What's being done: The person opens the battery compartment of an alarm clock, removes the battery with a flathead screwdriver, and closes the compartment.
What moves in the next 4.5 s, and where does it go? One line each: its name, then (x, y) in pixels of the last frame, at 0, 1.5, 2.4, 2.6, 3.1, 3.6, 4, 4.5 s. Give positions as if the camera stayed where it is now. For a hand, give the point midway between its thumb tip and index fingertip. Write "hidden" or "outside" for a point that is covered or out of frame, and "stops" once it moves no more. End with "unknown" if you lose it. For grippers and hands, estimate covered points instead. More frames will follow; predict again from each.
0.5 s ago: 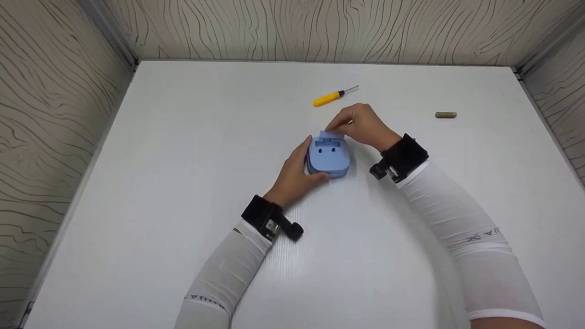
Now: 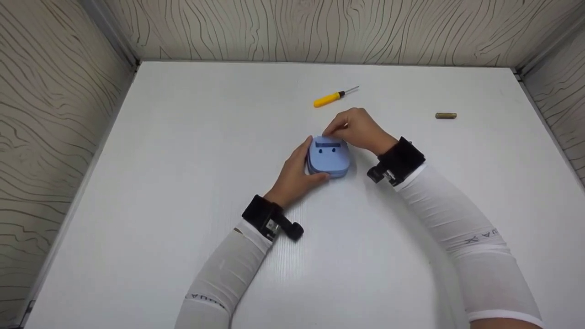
right hand: (334, 142) (333, 146) (332, 150) (331, 150) (331, 151) (336, 152) (338, 155) (334, 159)

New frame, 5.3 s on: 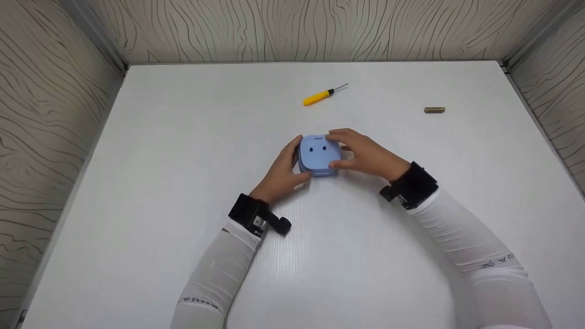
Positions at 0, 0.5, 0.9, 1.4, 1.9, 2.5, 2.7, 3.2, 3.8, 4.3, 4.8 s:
light blue alarm clock: (319, 155) (320, 156) (321, 156) (322, 155) (319, 146) (320, 139) (320, 139) (319, 143) stops
left hand: (312, 163) (316, 164) (319, 164) (319, 161) (311, 154) (305, 146) (306, 147) (308, 151) stops
right hand: (335, 161) (339, 165) (340, 168) (341, 162) (338, 159) (338, 143) (339, 142) (339, 145) stops

